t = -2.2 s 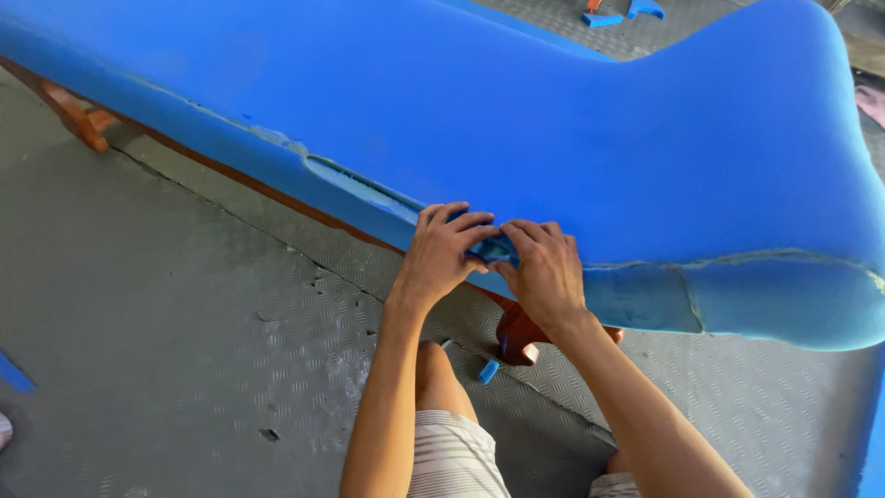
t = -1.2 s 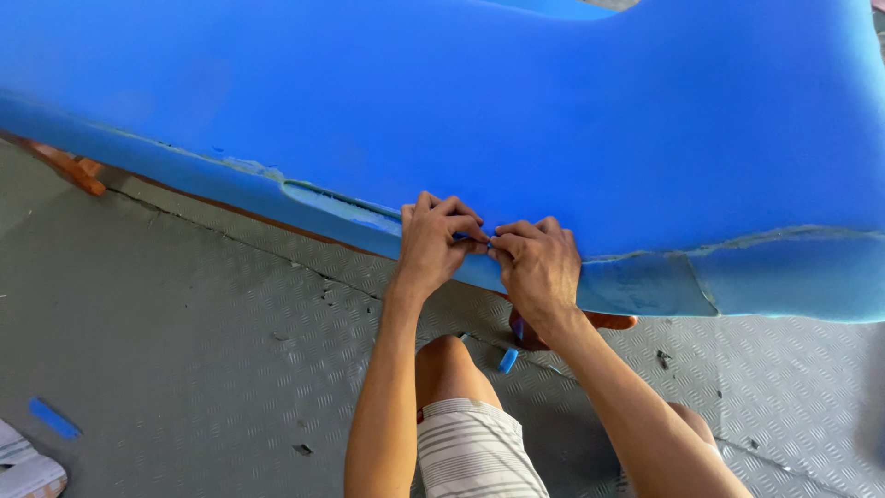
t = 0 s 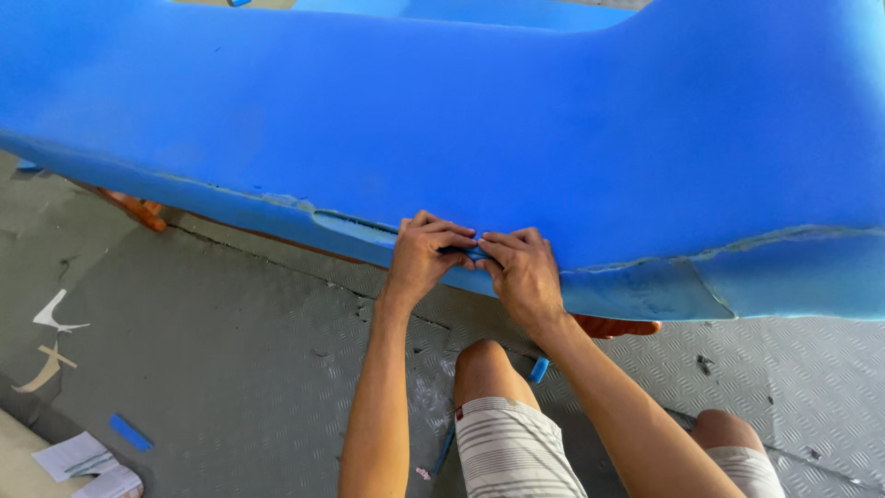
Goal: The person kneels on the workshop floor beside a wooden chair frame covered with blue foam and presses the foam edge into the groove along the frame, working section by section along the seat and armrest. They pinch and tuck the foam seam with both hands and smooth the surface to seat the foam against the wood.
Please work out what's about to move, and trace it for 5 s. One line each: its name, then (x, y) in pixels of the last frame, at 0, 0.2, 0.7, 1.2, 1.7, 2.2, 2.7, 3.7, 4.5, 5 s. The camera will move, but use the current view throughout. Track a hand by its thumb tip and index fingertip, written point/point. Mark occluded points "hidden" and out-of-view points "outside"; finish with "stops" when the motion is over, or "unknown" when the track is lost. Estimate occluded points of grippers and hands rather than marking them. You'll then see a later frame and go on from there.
blue foam cover: (463, 145) (465, 142) (451, 143) (431, 142) (426, 140) (418, 138) (418, 137) (415, 137) (408, 136) (423, 127)
left hand: (472, 261)/(472, 243) (473, 259)/(472, 247) (471, 256)/(472, 247) (441, 270)/(445, 230) (441, 262)/(443, 232) (445, 253)/(446, 239) (448, 259)/(448, 241) (415, 253)/(418, 226) (424, 244)/(419, 235) (413, 249)/(416, 238)
right hand: (479, 263)/(481, 245) (481, 259)/(480, 247) (486, 262)/(485, 247) (475, 267)/(476, 234) (451, 262)/(457, 234) (456, 254)/(456, 242) (464, 259)/(465, 246) (426, 253)/(431, 227) (429, 243)/(430, 235) (428, 252)/(427, 238)

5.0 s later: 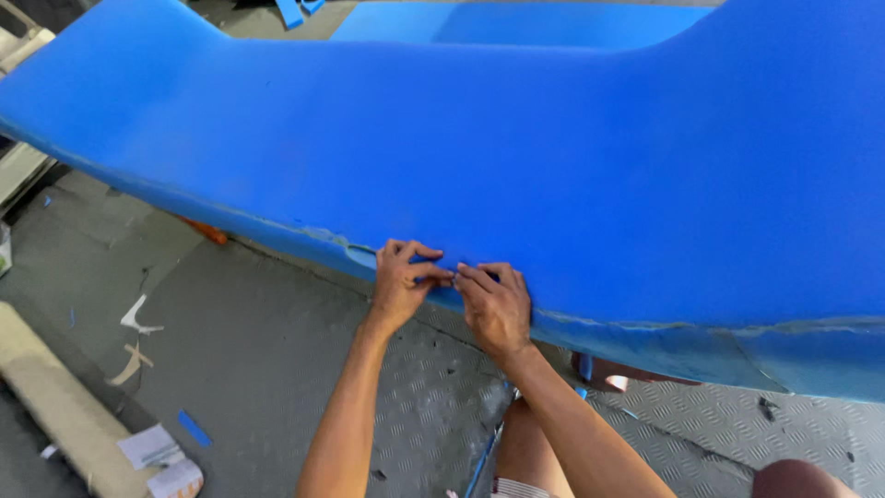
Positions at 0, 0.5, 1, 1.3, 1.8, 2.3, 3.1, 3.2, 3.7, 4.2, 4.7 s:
blue foam cover: (456, 163) (460, 180) (424, 170) (392, 169) (378, 168) (387, 170) (404, 171) stops
left hand: (446, 282)/(449, 272) (430, 294)/(437, 260) (427, 294)/(423, 278) (436, 293)/(430, 267) (435, 294)/(434, 264) (434, 293)/(433, 270) (434, 280)/(432, 272) (435, 277)/(434, 274) (415, 292)/(412, 266) (411, 280)/(406, 274) (414, 271)/(414, 261)
right hand: (460, 288)/(458, 275) (448, 297)/(454, 271) (460, 302)/(466, 275) (448, 305)/(452, 272) (448, 296)/(454, 265) (448, 290)/(452, 268) (446, 287)/(443, 274) (448, 286)/(443, 276) (435, 289)/(440, 265) (417, 287)/(421, 260) (424, 278)/(423, 265)

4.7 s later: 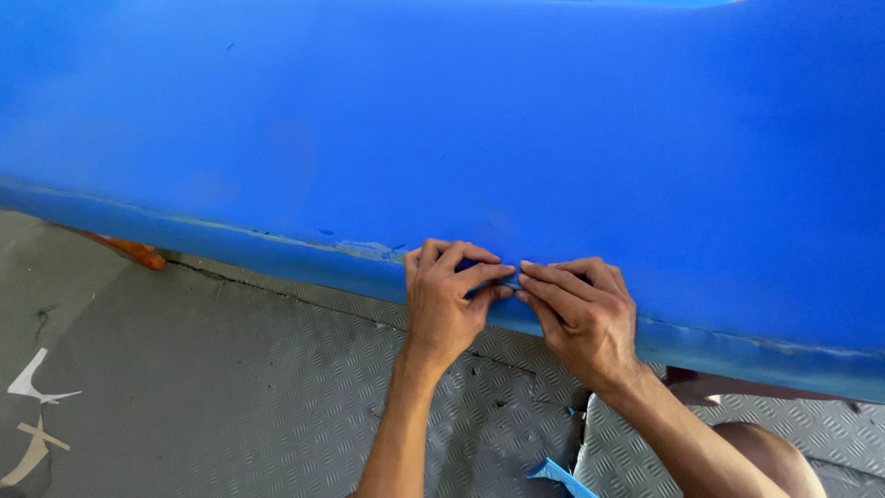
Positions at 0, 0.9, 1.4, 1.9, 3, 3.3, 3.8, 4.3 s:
blue foam cover: (484, 145) (469, 147) (461, 144) (462, 144) (452, 143) (450, 142) (410, 152) (469, 143)
left hand: (506, 285)/(509, 271) (474, 285)/(466, 279) (478, 276)/(480, 258) (460, 290)/(459, 262) (448, 273)/(440, 253) (448, 270)/(442, 260) (450, 266)/(450, 256) (333, 220)/(338, 199)
right hand: (524, 293)/(524, 276) (485, 298)/(492, 260) (491, 283)/(492, 264) (488, 287)/(491, 259) (460, 274)/(462, 260) (459, 274)/(461, 260) (460, 278)/(459, 254) (542, 254)/(561, 192)

